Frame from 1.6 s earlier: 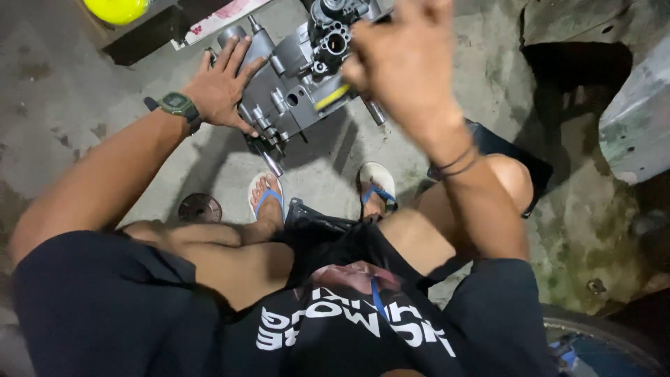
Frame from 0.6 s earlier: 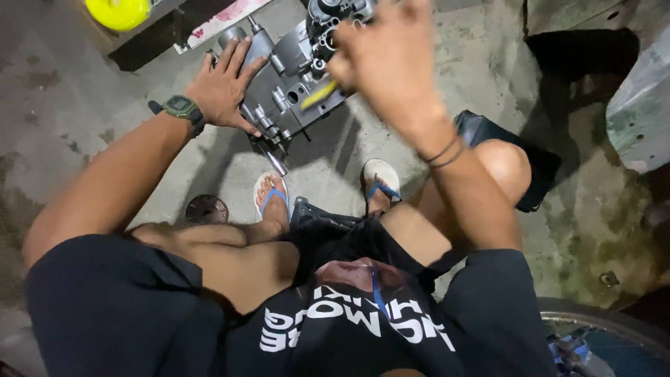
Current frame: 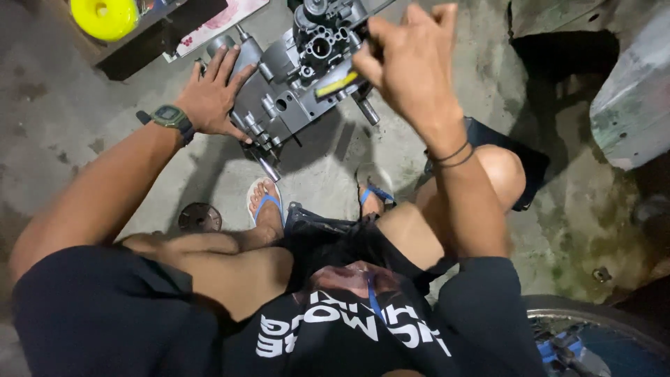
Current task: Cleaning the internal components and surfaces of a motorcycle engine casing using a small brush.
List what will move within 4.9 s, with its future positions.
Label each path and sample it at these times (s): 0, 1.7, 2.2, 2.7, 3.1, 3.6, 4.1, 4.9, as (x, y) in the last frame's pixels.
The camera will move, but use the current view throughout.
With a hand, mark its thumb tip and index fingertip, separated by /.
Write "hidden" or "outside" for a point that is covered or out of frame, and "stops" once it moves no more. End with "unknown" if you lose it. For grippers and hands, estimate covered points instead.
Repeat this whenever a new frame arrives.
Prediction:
small yellow-handled brush: (372, 69) (438, 79) (434, 78) (414, 60) (427, 59) (450, 57) (418, 74) (420, 67)
left hand: (244, 143)/(253, 63) (333, 187)/(320, 183) unknown
right hand: (367, 45)/(381, 42) (414, 63)/(431, 78) (414, 56)/(427, 77) (392, 46)/(407, 53) (391, 56)/(409, 61) (408, 53)/(428, 59) (374, 73)/(394, 86) (394, 56)/(407, 66)

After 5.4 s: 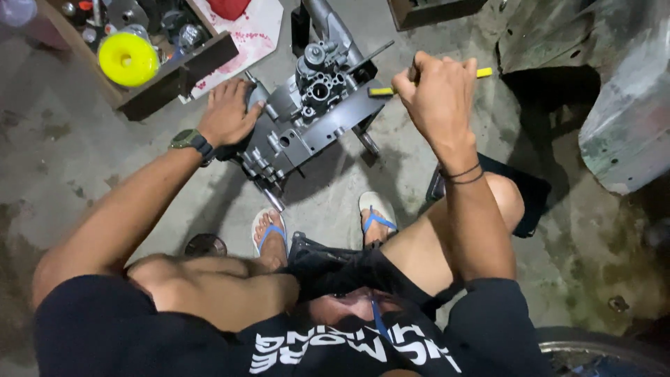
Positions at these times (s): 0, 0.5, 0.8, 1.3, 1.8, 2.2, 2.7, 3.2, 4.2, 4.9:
small yellow-handled brush: (430, 83) (394, 101) (416, 85) (385, 101) (410, 81) (405, 71) (387, 89) (395, 87) (396, 101) (395, 155)
left hand: (259, 102)/(248, 80) (252, 105)/(239, 70) (253, 105)/(242, 69) stops
right hand: (398, 74)/(412, 83) (371, 88)/(384, 98) (382, 81)/(393, 92) (360, 91)/(371, 102) (377, 75)/(387, 86) (367, 69)/(376, 76) (353, 88)/(361, 91) (364, 82)/(375, 88) (371, 90)/(384, 104) (376, 146)/(371, 146)

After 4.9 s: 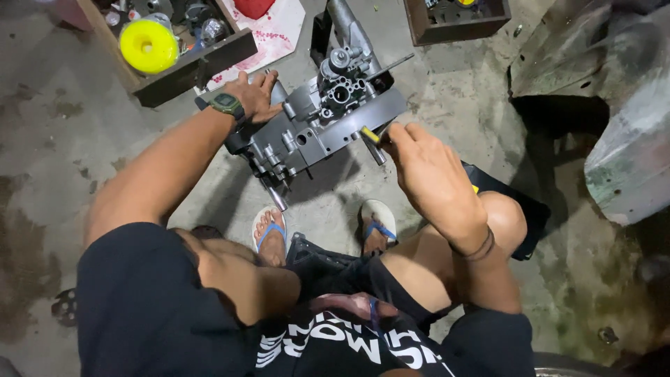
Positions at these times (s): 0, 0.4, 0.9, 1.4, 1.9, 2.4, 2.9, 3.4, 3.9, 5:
small yellow-handled brush: (417, 160) (409, 156) (389, 149) (415, 159) (393, 147) (426, 133) (420, 147) (418, 159) (428, 133) (442, 128)
left hand: (284, 102)/(271, 73) (270, 107)/(272, 73) (272, 111)/(273, 75) (277, 112)/(272, 77) (273, 110)/(275, 76) (270, 108)/(271, 71) (275, 106)/(273, 71) (266, 108)/(271, 70) (276, 107)/(274, 73) (281, 105)/(277, 72)
right hand: (399, 150)/(394, 149) (379, 146)/(385, 139) (362, 139)/(372, 135) (378, 150)/(381, 144) (363, 139)/(374, 134) (394, 120)/(402, 117) (390, 127)/(398, 120) (390, 147)/(399, 144) (398, 116)/(400, 108) (412, 116)/(409, 110)

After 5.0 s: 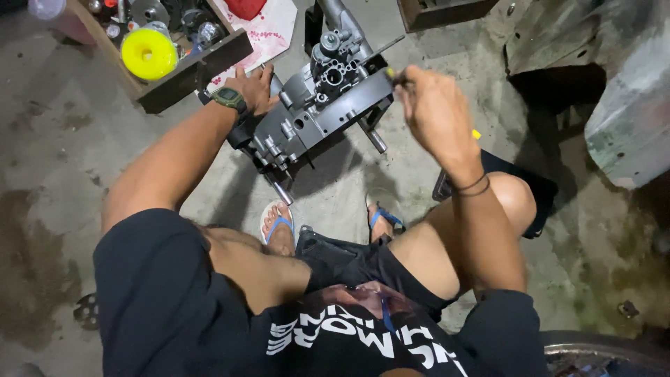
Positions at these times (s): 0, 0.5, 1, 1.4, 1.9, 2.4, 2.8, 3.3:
small yellow-handled brush: (432, 104) (404, 132) (425, 117) (428, 116) (410, 135) (421, 120) (437, 118) (409, 145)
left hand: (275, 99)/(269, 67) (284, 100)/(275, 68) (284, 103)/(274, 73) (272, 107)/(266, 79) (273, 146)/(261, 139) (314, 165)/(291, 140) (331, 165)/(298, 139) (330, 164)/(302, 132)
right hand: (401, 94)/(398, 88) (376, 112)/(381, 115) (390, 109)/(393, 105) (401, 110)/(389, 110) (386, 124)/(380, 122) (394, 109)/(384, 105) (409, 110)/(397, 104) (387, 134)/(379, 127)

